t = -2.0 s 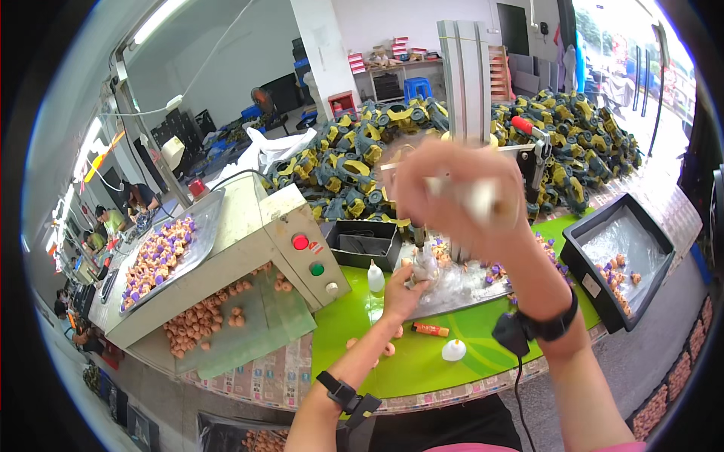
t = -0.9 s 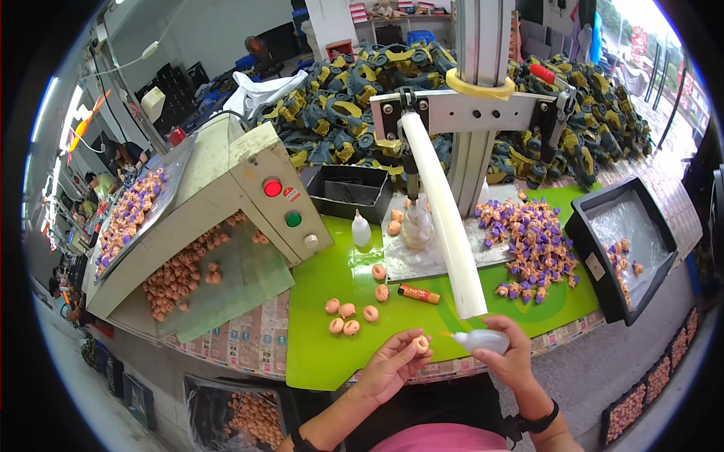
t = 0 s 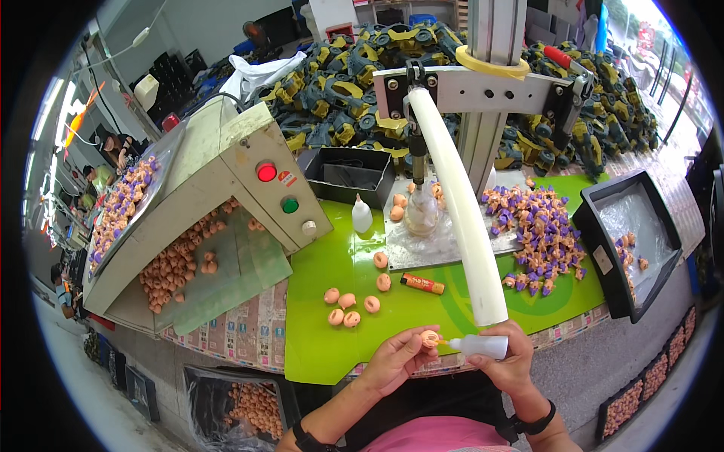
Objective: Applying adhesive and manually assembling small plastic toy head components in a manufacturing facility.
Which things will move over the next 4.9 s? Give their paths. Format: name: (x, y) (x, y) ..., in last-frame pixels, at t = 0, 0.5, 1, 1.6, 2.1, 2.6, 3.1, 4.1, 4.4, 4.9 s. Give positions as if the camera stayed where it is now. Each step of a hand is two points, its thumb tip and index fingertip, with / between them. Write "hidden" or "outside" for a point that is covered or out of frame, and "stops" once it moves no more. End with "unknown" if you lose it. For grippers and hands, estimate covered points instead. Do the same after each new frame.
white press lever handle: (462, 203) (462, 203) (462, 203) (462, 203) (462, 203) (462, 203) (462, 203) (414, 17) (394, 43) (394, 43)
glue bottle with yellow nozzle: (482, 346) (488, 348) (485, 325) (466, 314) (453, 306) stops
assembled peach and purple toy figure: hidden hidden hidden hidden hidden hidden hidden (419, 221) (419, 221) (482, 209)
peach toy head: (430, 338) (428, 339) (425, 336) (423, 347) (439, 351) (449, 355) (454, 363) (418, 339) (379, 331) (372, 283)
purple and peach toy body: hidden hidden hidden (509, 279) (504, 315) (470, 353) (469, 361) (416, 326) (372, 319) (362, 269)
left hand: (414, 336)/(434, 329) (415, 339)/(433, 330) (414, 339)/(427, 324) (404, 342)/(428, 337) (421, 346)/(441, 339) (437, 355)/(453, 344) (446, 362)/(459, 354) (409, 343)/(416, 329) (373, 338)/(380, 323) (364, 285)/(370, 275)
right hand: (467, 357)/(482, 336) (471, 359)/(490, 339) (469, 328)/(483, 308) (513, 290)/(512, 265) (485, 327)/(489, 310) (474, 358)/(468, 339) (476, 366)/(476, 361) (400, 65)/(384, 6) (448, 190)/(442, 179) (482, 231)/(475, 222)

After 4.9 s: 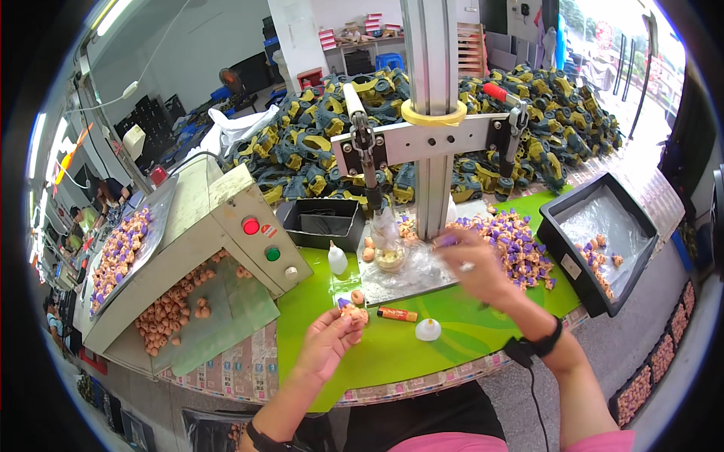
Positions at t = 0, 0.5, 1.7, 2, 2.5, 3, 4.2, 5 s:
white press lever handle: (354, 102) (354, 102) (407, 232) (404, 240) stops
glue bottle with yellow nozzle: (428, 329) (428, 329) (428, 329) (428, 329) (428, 329) (434, 334) (463, 360) (461, 341)
peach toy head: (354, 315) (388, 256) hidden hidden hidden hidden hidden hidden
bunch of peach toy heads: (331, 341) (331, 341) (331, 341) (333, 342) (320, 336) (392, 372) (404, 370) (403, 370)
left hand: (346, 317)/(351, 309) (393, 255)/(390, 251) (377, 289)/(370, 263) (360, 343)/(335, 308) (334, 330)/(327, 320) (387, 355)/(397, 345) (405, 359)/(416, 348) (404, 360)/(411, 345)
right hand: (450, 260)/(441, 253) (589, 244)/(593, 238) (414, 310)/(403, 269) (475, 345)/(477, 312) (470, 358)/(469, 336) (429, 345)/(432, 320) (450, 375)/(463, 352) (450, 349)/(464, 332)

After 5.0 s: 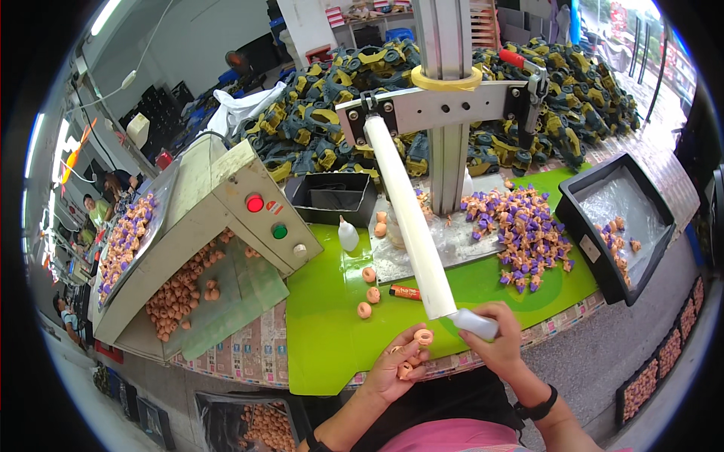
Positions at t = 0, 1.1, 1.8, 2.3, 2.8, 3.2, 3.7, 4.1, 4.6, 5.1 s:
white press lever handle: (412, 215) (412, 215) (412, 215) (412, 215) (400, 62) (358, 68) (358, 68) (358, 68) (358, 68) (349, 39)
glue bottle with yellow nozzle: (474, 324) (446, 314) stops
peach toy head: hidden hidden hidden hidden hidden (399, 234) (431, 233) hidden hidden hidden
purple and peach toy body: hidden hidden hidden hidden hidden (408, 228) (437, 233) hidden hidden hidden
bunch of peach toy heads: (413, 356) (414, 368) (418, 364) (413, 368) (380, 398) (349, 407) (371, 353) (389, 261) hidden hidden
purple and peach toy body: hidden (485, 263) (454, 356) (453, 353) (408, 343) (370, 347) (356, 300) (377, 237) (392, 234) (395, 230)
left hand: (414, 343)/(422, 327) (407, 348)/(418, 332) (435, 356)/(442, 348) (435, 353)/(440, 354) (393, 352)/(405, 347) (366, 360)/(376, 353) (354, 311)/(359, 305) (390, 245)/(389, 245) (396, 238)/(389, 231) (401, 237)/(395, 230)
right hand: (463, 332)/(478, 314) (485, 270)/(484, 266) (461, 363)/(456, 354) (462, 359)/(455, 351) (372, 196)/(349, 144) (408, 154)/(413, 145) (435, 257)/(429, 248) (615, 250)/(618, 240) (511, 228)/(510, 208) (334, 87)/(381, 30)

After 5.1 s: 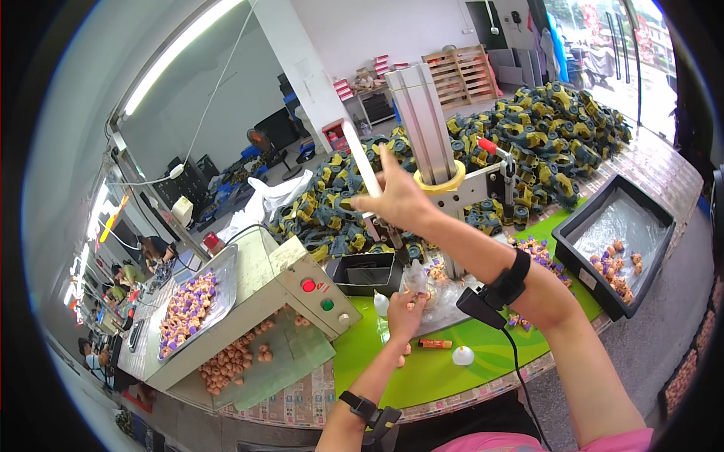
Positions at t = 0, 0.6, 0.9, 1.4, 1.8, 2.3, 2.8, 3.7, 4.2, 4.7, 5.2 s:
white press lever handle: (361, 159) (412, 285) stops
glue bottle with yellow nozzle: (463, 356) (463, 356) (463, 356) (486, 366) (496, 373) (486, 377) (485, 378) (493, 371) (461, 358) stops
bunch of peach toy heads: hidden (396, 347) (407, 391) (434, 400) (439, 404) (435, 407) (435, 408) (435, 407) (433, 398) (439, 400) (453, 400)
purple and peach toy body: hidden hidden hidden hidden hidden hidden hidden hidden hidden (513, 311) (471, 386)
left hand: (423, 301)/(418, 295) (383, 321)/(399, 324) (404, 372)/(413, 370) (426, 386)/(439, 379) (438, 388)/(448, 379) (435, 390)/(446, 380) (433, 388)/(447, 380) (435, 390)/(443, 379) (430, 395)/(433, 380) (437, 394)/(443, 381) (448, 388)/(464, 387)
right hand: (357, 204)/(383, 149) (429, 349)/(424, 307) (460, 367)/(470, 333) (478, 383)/(481, 356) (485, 389)/(498, 368) (477, 392)/(487, 372) (477, 394)/(487, 373) (484, 385)/(494, 368) (461, 371)/(463, 353) (509, 329)/(506, 323) (474, 394)/(469, 384)

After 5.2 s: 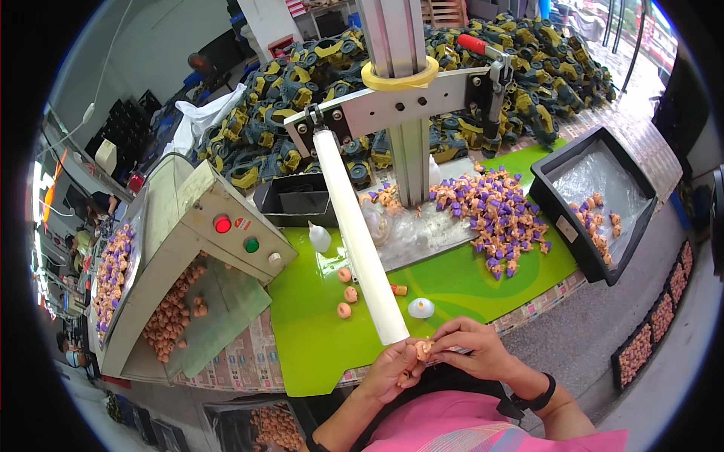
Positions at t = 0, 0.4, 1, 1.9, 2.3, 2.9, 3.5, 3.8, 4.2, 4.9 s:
white press lever handle: (358, 236) (358, 236) (358, 236) (358, 236) (358, 236) (358, 236) (358, 236) (297, 49) (354, 233) (384, 227)
glue bottle with yellow nozzle: (421, 308) (421, 308) (421, 308) (421, 308) (421, 308) (421, 308) (421, 308) (421, 308) (427, 308) (437, 307)
bunch of peach toy heads: (414, 362) (417, 362) (407, 368) (347, 357) (345, 342) (347, 263) hidden hidden hidden (383, 354)
purple and peach toy body: hidden hidden hidden (386, 228) (411, 220) hidden hidden hidden hidden hidden
purple and peach toy body: (436, 349) (435, 354) (422, 355) (349, 328) (343, 313) (346, 234) (365, 230) (371, 225) hidden hidden
left hand: (407, 348)/(425, 344) (413, 350)/(426, 351) (401, 350)/(416, 355) (340, 339)/(354, 336) (342, 324)/(349, 320) (362, 242)/(360, 245) (378, 232)/(372, 226) (380, 228)/(374, 223) (373, 246)/(371, 238) (382, 339)/(393, 326)
right hand: (439, 359)/(433, 348) (445, 364)/(437, 357) (432, 359)/(418, 349) (393, 248)/(379, 232) (427, 236)/(418, 230) (563, 224)/(563, 214) (393, 192)/(384, 157) (280, 96)/(305, 51) (333, 328)/(323, 312) (426, 320)/(430, 295)

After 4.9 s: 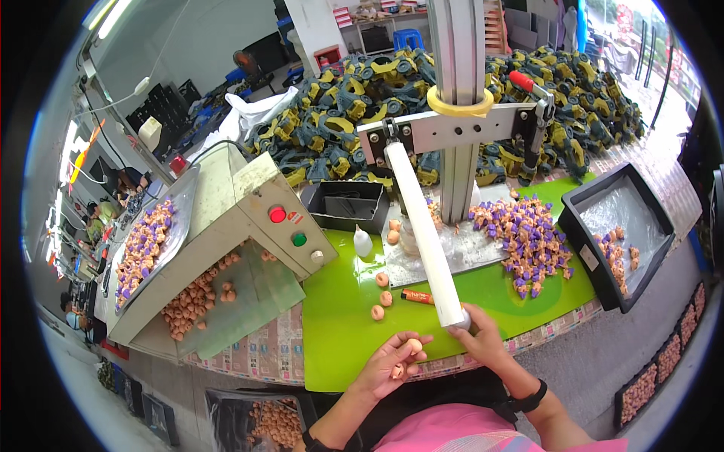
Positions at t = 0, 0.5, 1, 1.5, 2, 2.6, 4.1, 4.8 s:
white press lever handle: (427, 233) (427, 233) (427, 233) (427, 233) (427, 233) (427, 233) (427, 233) (369, 49)
glue bottle with yellow nozzle: (462, 320) (481, 344) (474, 348) (475, 348) (485, 339) (453, 315) stops
bunch of peach toy heads: (406, 358) (415, 362) (418, 361) (419, 362) (419, 361) (405, 370) (440, 365) (412, 366)
purple and peach toy body: hidden hidden hidden hidden hidden hidden (454, 361) (421, 343)
left hand: (408, 344)/(418, 333) (417, 347)/(429, 339) (417, 347)/(431, 338) (420, 348)/(431, 340) (420, 353)/(426, 338) (401, 349)/(416, 346) (439, 359)/(449, 356) (412, 354)/(422, 349)
right hand: (450, 331)/(456, 307) (467, 355)/(480, 336) (460, 361)/(474, 341) (462, 360)/(476, 342) (470, 350)/(485, 333) (474, 312)/(480, 292) (463, 369)/(454, 358) (365, 122)/(354, 68)

